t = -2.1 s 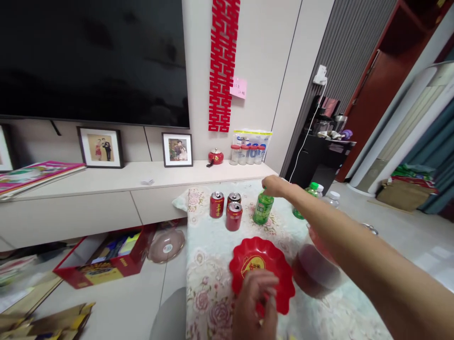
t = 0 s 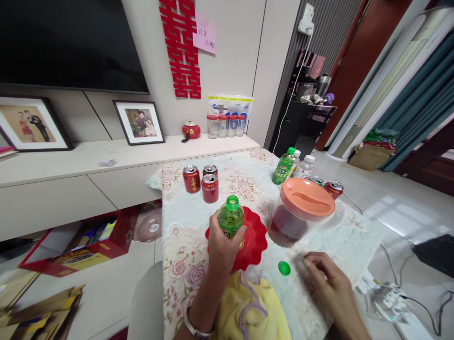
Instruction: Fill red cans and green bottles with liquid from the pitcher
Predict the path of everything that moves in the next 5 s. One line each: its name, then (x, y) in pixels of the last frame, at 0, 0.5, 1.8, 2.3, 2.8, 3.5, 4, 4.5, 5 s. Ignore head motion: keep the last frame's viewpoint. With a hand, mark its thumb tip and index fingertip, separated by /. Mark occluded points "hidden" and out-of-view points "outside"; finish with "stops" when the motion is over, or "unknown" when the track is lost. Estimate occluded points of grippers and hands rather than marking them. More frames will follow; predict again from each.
green plastic bottle: (231, 219) (231, 219) (237, 217) stops
clear pitcher with orange lid: (298, 213) (298, 213) (298, 216) (292, 209) (290, 206) (288, 203) (290, 202) (291, 199) (290, 198)
right hand: (304, 261)/(304, 262) (340, 224)/(332, 221) (335, 190)/(349, 215) (322, 179)/(339, 199) unknown

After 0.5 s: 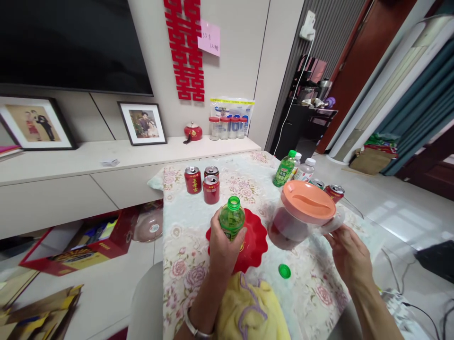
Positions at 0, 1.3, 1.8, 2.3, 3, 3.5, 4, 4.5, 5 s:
green plastic bottle: (232, 220) (238, 218) (239, 218) stops
clear pitcher with orange lid: (299, 216) (299, 218) (293, 211) (291, 209) (288, 205) (291, 204) (292, 201) stops
right hand: (340, 227)/(332, 224) (335, 193)/(349, 218) (322, 181)/(339, 202) unknown

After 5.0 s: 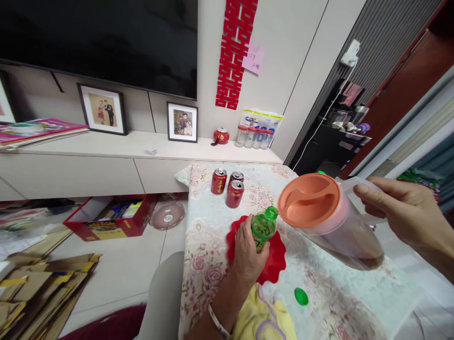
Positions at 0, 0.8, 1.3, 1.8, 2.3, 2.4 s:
right hand: (351, 187)/(357, 201) (348, 185)/(358, 199) (346, 183)/(355, 194) (345, 182)/(352, 193) stops

